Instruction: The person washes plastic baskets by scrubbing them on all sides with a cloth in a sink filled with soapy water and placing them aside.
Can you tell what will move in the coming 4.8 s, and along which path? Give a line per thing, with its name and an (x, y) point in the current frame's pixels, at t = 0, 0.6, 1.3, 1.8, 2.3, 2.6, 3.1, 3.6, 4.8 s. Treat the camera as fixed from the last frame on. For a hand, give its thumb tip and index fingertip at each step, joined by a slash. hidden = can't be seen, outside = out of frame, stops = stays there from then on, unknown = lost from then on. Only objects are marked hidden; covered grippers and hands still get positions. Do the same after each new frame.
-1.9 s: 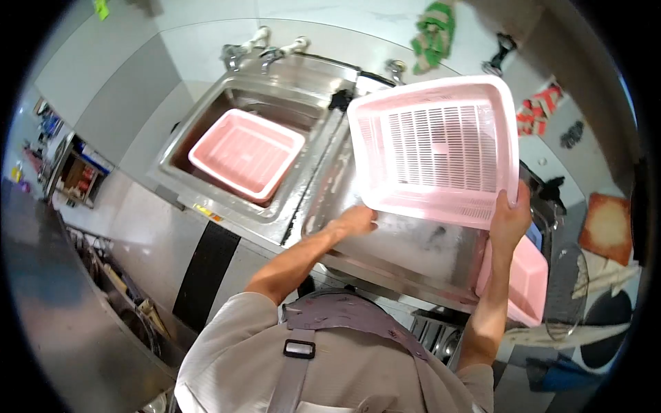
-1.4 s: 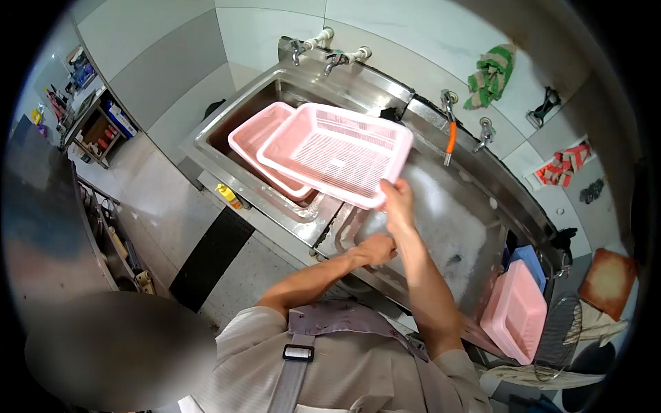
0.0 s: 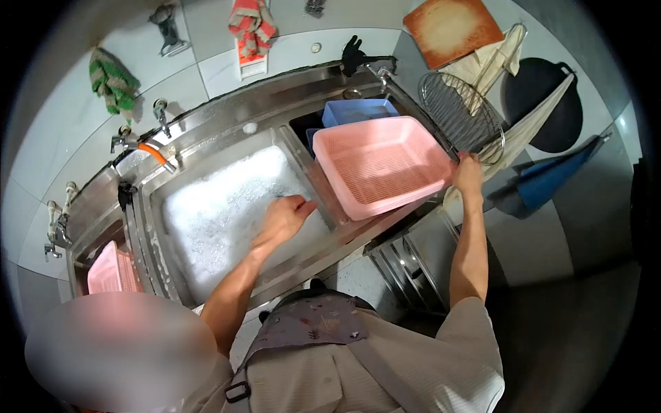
pink slotted plastic basket: (384, 165) (387, 161) (351, 90) (226, 184) (237, 225) (236, 223) (241, 231) (238, 224) (215, 195)
left hand: (311, 205)/(302, 212) (345, 172)/(330, 180) (280, 165)/(276, 170) (191, 234)/(192, 226) (197, 255)/(187, 253) (196, 256)/(187, 258) (200, 257)/(192, 258) (200, 253)/(194, 253) (178, 243)/(174, 236)
right hand: (453, 160)/(459, 154) (447, 150)/(451, 149) (436, 57)/(442, 45) (286, 141)/(292, 130) (283, 192)/(291, 187) (280, 193)/(286, 188) (283, 195)/(286, 192) (279, 191)/(285, 184) (277, 163)/(280, 153)

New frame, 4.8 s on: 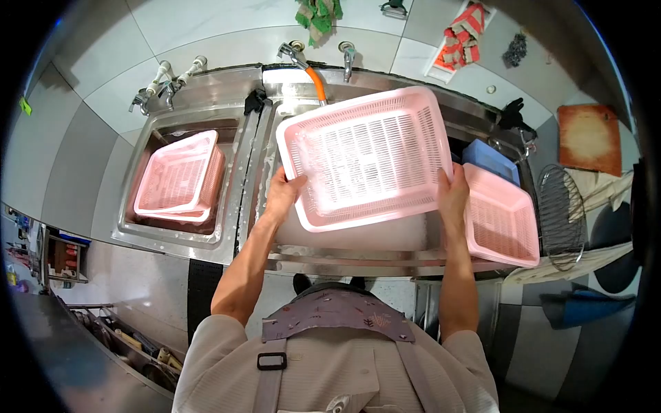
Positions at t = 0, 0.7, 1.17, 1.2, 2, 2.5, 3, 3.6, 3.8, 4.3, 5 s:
pink slotted plastic basket: (365, 159) (334, 171) (340, 176) (341, 176) (347, 191) (350, 187) (353, 188) (347, 192) (358, 189) (357, 186) (357, 198)
dark washing cloth: hidden (401, 205) (379, 192) (374, 192) (366, 182) (334, 196) (337, 177) (355, 183) (330, 151) (319, 200) (342, 195)
left hand: (305, 177)/(302, 169) (291, 184)/(292, 174) (301, 191)/(301, 183) (303, 191)/(304, 182) (309, 193)/(310, 186) (305, 183)/(305, 186) (308, 181)/(309, 188) (311, 191)/(307, 190) (312, 183)/(317, 187) (282, 172)/(313, 181) (310, 195)/(305, 189)
right hand: (442, 170)/(447, 163) (381, 221)/(382, 213) (369, 172)/(366, 172) (359, 175)/(358, 174) (349, 182)/(353, 177) (342, 224)/(338, 212) (321, 196)/(328, 183) (369, 168)/(367, 170) (325, 150)/(325, 146) (325, 229)/(320, 223) (350, 192)/(353, 176)

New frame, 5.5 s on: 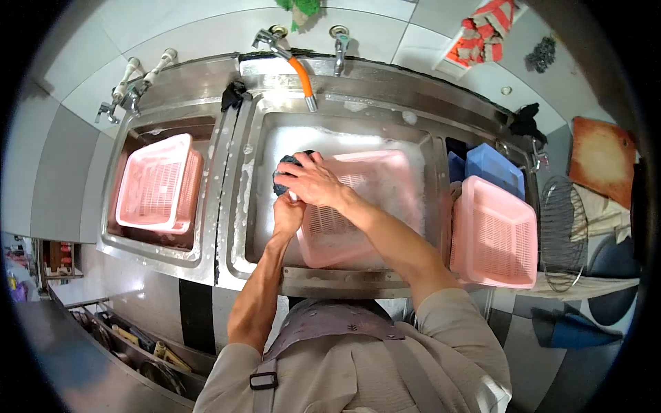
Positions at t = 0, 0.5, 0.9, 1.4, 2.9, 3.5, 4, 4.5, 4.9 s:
pink slotted plastic basket: (357, 206) (346, 209) (339, 207) (332, 195) (337, 168) (334, 190) (327, 200) (338, 198) (336, 199)
dark washing cloth: (290, 171) (375, 169) (378, 195) (366, 203) (397, 220) (396, 204) (395, 188) (340, 172) (359, 186)
left hand: (303, 199)/(304, 194) (299, 197)/(301, 188) (290, 193)/(291, 188) (293, 194)/(295, 187) (257, 195)/(248, 192) (255, 205)/(251, 188) (274, 196)/(275, 189) (280, 180)/(298, 171) (281, 182)/(304, 178)
right hand: (297, 187)/(282, 180) (387, 161)/(392, 149) (394, 192)/(407, 195) (365, 216)/(362, 221) (395, 170)/(396, 161) (385, 205)/(388, 189) (397, 183)/(403, 173) (300, 204)/(297, 198) (302, 183)/(299, 177)

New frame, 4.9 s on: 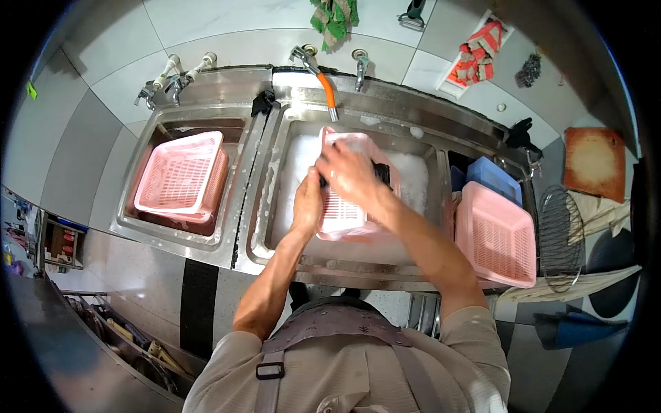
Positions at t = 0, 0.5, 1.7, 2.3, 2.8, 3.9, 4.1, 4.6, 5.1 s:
pink slotted plastic basket: (354, 190) (357, 197) (339, 190) (340, 173) (349, 166) (339, 190) (338, 190) (360, 151) (337, 167)
dark washing cloth: (376, 172) (378, 169) (372, 171) (400, 202) (364, 187) hidden hidden (390, 221) (390, 221)
left hand: (309, 170)/(327, 173) (310, 195)/(309, 186) (296, 180)/(298, 179) (296, 167)/(304, 166) (316, 159)/(326, 158) (269, 176)/(285, 175) (262, 166)/(281, 165) (271, 133)/(289, 149) (253, 159)/(264, 162)
right hand: (328, 171)/(326, 166) (375, 149)/(371, 142) (365, 191)/(364, 178) (407, 193)/(409, 191) (354, 217)/(358, 203) (393, 212)/(403, 185) (390, 220)/(400, 190) (424, 184)/(426, 171) (403, 191)/(406, 175)

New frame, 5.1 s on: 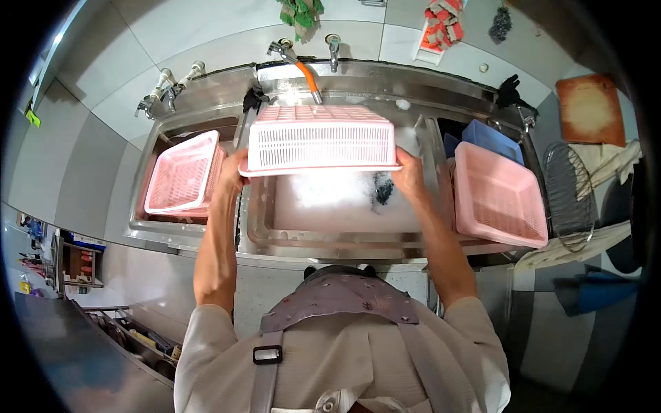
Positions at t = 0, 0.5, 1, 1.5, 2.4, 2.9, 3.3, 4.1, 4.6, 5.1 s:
pink slotted plastic basket: (321, 141) (323, 130) (327, 103) (333, 100) (214, 128) (163, 175) (175, 179) (180, 179) (189, 179) (189, 179)
left hand: (245, 147)/(255, 148) (240, 130)/(252, 145) (259, 140)/(258, 148) (303, 145)/(308, 151) (252, 186)/(258, 178) (184, 187)/(200, 195) (195, 187)/(186, 194) (212, 200)/(205, 197) (246, 148)/(242, 146) (440, 195)/(427, 193)
right hand: (389, 156)/(390, 140) (388, 157)/(388, 147) (399, 153)/(393, 150) (401, 162)/(391, 158) (342, 153)/(336, 150) (329, 176)/(327, 176) (331, 183)/(329, 183) (346, 189)/(344, 189) (383, 193)/(386, 185) (540, 225)/(548, 219)

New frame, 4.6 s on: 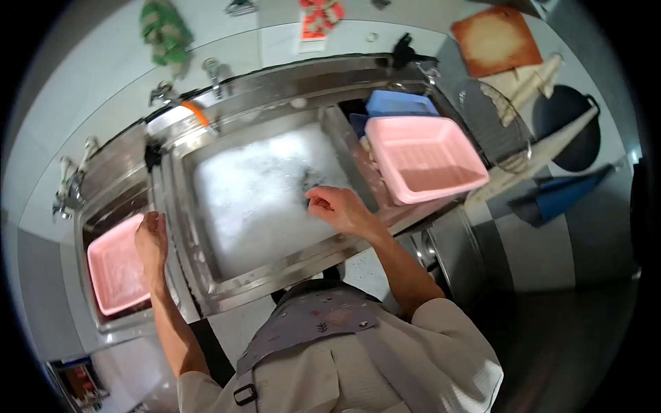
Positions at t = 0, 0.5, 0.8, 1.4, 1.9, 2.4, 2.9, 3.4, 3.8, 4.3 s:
pink slotted plastic basket: (426, 156) (421, 159) (420, 162) (430, 132) (326, 100) (264, 184) (278, 201) (275, 199) (276, 191) (272, 195)
left hand: (163, 218)/(159, 217) (370, 185)/(356, 187) (406, 166)/(389, 178) (396, 157)/(388, 171) (280, 172)/(276, 170) (214, 236)/(208, 241) (239, 238)/(235, 240) (230, 232)/(222, 233) (232, 222)/(225, 222) (219, 217)/(223, 223)
right hand: (314, 209)/(313, 199) (478, 167)/(484, 159) (476, 165)/(483, 165) (502, 136)/(503, 131) (440, 95)/(443, 85) (328, 160)/(329, 147) (324, 180)/(327, 173) (323, 172)/(325, 164) (325, 173)/(327, 165) (315, 174)/(315, 166)

